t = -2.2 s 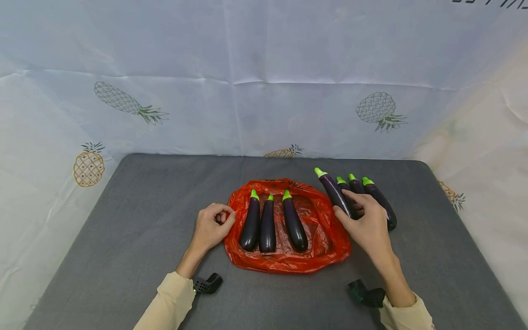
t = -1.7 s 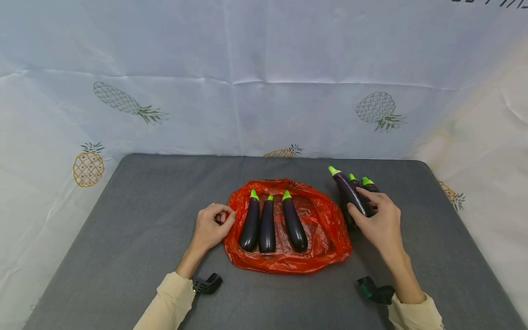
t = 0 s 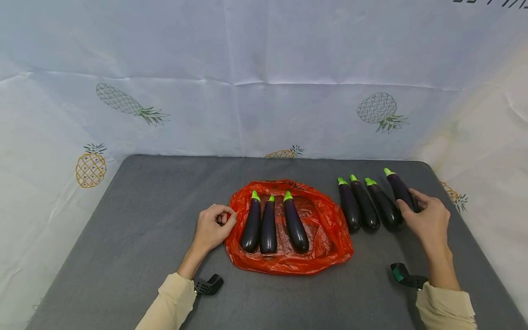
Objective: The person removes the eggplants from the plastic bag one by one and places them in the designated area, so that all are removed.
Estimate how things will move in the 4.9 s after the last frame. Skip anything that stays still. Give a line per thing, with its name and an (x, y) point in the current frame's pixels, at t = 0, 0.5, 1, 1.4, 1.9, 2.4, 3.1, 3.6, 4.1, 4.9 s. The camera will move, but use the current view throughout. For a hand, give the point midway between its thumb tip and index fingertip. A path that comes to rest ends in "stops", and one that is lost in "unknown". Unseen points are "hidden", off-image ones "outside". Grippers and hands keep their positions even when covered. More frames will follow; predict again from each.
purple eggplant with green stem: (402, 192) (397, 198) (396, 200) stops
right hand: (410, 196) (405, 202) (404, 202) (407, 200) (406, 195) (394, 193) (363, 196) (344, 200) (331, 204) (312, 211)

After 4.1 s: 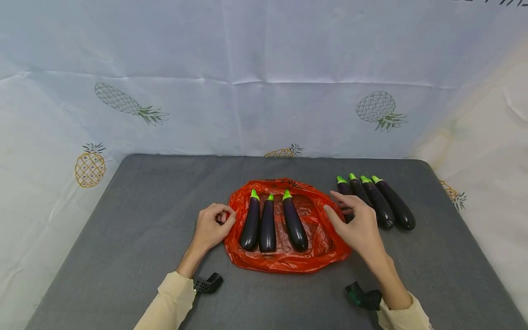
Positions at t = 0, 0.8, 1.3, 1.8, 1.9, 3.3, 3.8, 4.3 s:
purple eggplant with green stem: (294, 222) (294, 222) (294, 222) (294, 222) (293, 222) (314, 202) (332, 193) (344, 191)
right hand: (330, 202) (311, 210) (303, 214) (295, 219) (292, 221) (317, 209) (338, 201) (350, 196)

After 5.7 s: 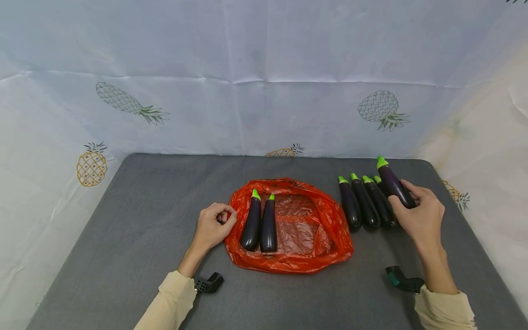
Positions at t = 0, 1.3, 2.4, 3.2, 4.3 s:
purple eggplant with green stem: (395, 185) (416, 192) (413, 200) (413, 201) (417, 203)
right hand: (403, 190) (425, 197) (423, 204) (423, 203) (431, 194)

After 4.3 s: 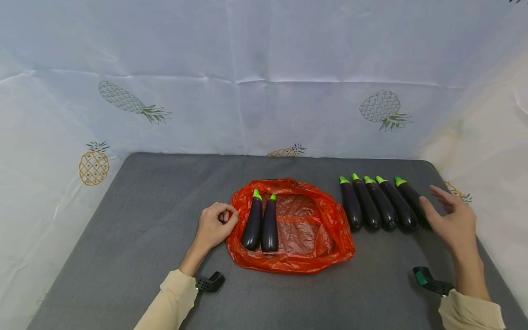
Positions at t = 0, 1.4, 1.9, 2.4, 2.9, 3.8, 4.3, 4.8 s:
purple eggplant with green stem: (270, 225) (270, 225) (270, 225) (270, 225) (270, 225) (270, 224) (273, 220) (283, 217)
right hand: (433, 194) (341, 196) (314, 200) (296, 205) (277, 217) (268, 224) (272, 219) (282, 216)

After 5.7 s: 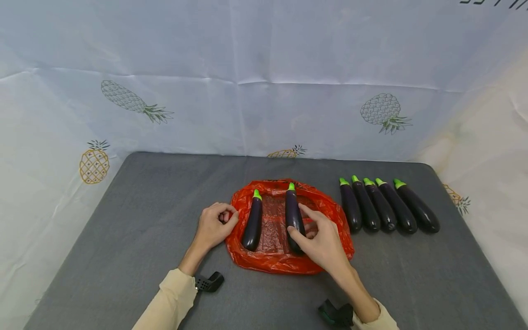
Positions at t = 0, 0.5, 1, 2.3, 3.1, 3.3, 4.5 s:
purple eggplant with green stem: (294, 219) (307, 225) (324, 231) (374, 270) (373, 268) (373, 266) (379, 267)
right hand: (294, 219) (308, 225) (326, 231) (374, 272) (376, 271) (376, 269) (349, 243)

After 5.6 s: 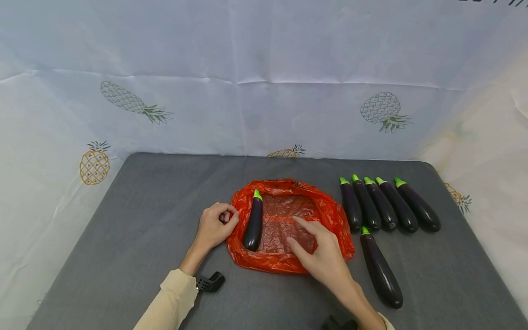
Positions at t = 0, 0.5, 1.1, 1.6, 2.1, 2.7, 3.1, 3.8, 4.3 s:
purple eggplant with green stem: (254, 222) (254, 222) (254, 222) (254, 222) (254, 220) (256, 219) (272, 216) (301, 222) (329, 227)
right hand: (291, 232) (276, 226) (256, 222) (253, 222) (254, 223) (256, 221) (273, 219) (302, 225) (331, 231)

